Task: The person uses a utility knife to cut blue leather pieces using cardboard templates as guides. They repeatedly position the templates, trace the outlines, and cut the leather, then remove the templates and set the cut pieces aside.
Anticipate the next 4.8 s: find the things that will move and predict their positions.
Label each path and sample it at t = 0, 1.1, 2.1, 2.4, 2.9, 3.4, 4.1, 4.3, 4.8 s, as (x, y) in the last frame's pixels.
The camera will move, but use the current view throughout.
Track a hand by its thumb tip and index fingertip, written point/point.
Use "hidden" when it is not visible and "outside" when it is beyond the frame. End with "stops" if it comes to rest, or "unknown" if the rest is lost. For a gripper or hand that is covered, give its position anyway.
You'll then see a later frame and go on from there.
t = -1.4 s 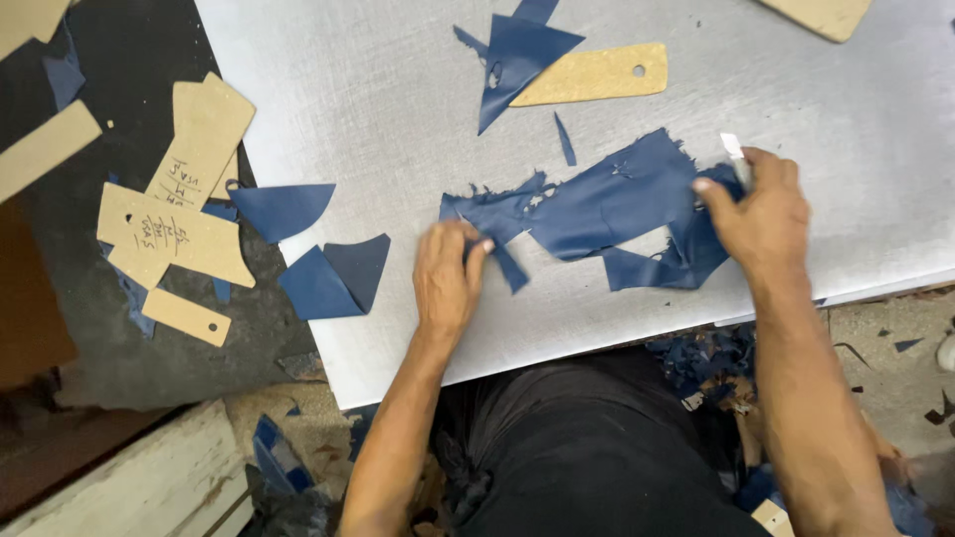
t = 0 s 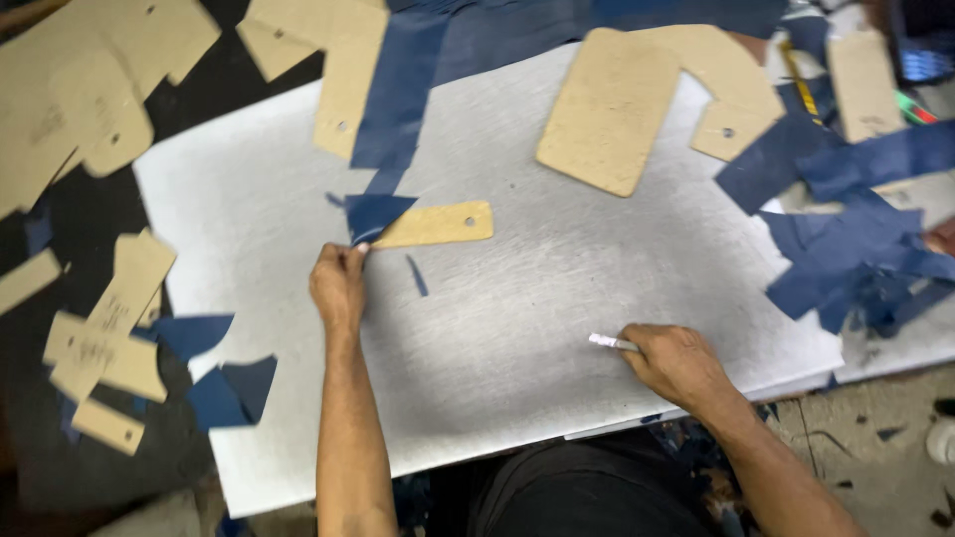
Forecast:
utility knife: (613, 343) (418, 212) (390, 226) (381, 231) (394, 194) (508, 175) (641, 92) (641, 92) hidden
small pointed blue leather scrap: (373, 215) (344, 198) (344, 198) (344, 198) (357, 184) (359, 194) (340, 207) (344, 203) (372, 222)
narrow yellow cardboard template with a hole: (433, 224) (433, 224) (433, 224) (425, 191) (417, 166) (473, 114) (478, 114) (478, 114) hidden
stack of cut blue leather panels: (234, 392) (229, 386) (151, 257) stops
left hand: (363, 246)/(353, 260) (227, 404)/(203, 405) (273, 234)/(276, 227) (332, 246)/(313, 222) (351, 234)/(341, 201) (361, 236)/(348, 208) (331, 241)/(311, 217) (345, 240)/(310, 214) (466, 281)/(410, 246)
right hand: (622, 349)/(625, 348) (433, 218)/(424, 207) (399, 234)/(409, 224) (410, 228)/(401, 217) (428, 201)/(425, 167) (531, 162)/(523, 142) (523, 267)/(542, 216) (573, 298)/(604, 248) (634, 273)/(668, 248)

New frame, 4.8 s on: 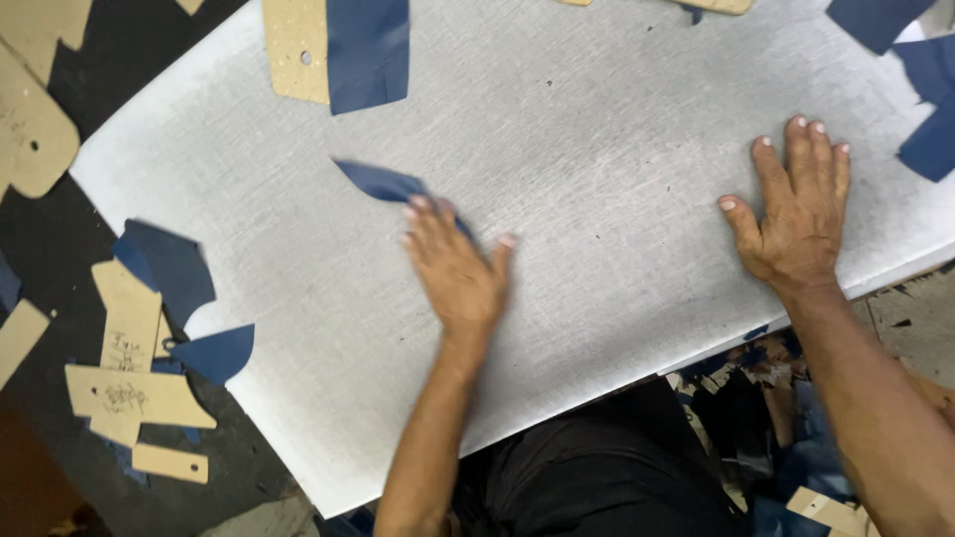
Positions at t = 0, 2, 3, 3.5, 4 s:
large crumpled blue leather piece: (428, 427) (428, 427) (428, 427) (428, 427) (553, 279)
left hand: (513, 230)/(434, 198) (486, 441)/(469, 435) (507, 487)/(477, 499) (563, 308)/(531, 306) (584, 200)/(577, 221)
right hand: (727, 190)/(763, 142) (520, 340)/(502, 301) (620, 241)/(599, 232) unknown

